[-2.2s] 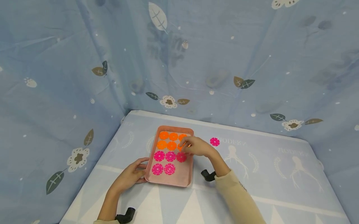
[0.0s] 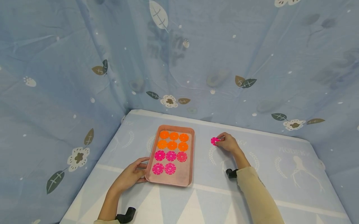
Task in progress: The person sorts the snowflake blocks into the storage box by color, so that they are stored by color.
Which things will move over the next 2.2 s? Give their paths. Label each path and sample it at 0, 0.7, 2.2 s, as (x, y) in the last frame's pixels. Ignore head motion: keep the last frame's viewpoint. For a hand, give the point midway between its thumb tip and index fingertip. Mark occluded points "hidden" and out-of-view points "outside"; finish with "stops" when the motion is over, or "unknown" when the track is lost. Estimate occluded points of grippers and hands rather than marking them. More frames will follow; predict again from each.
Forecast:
pink snowflake block: (215, 141) (216, 142) (175, 154)
right hand: (216, 141) (218, 138) (175, 150)

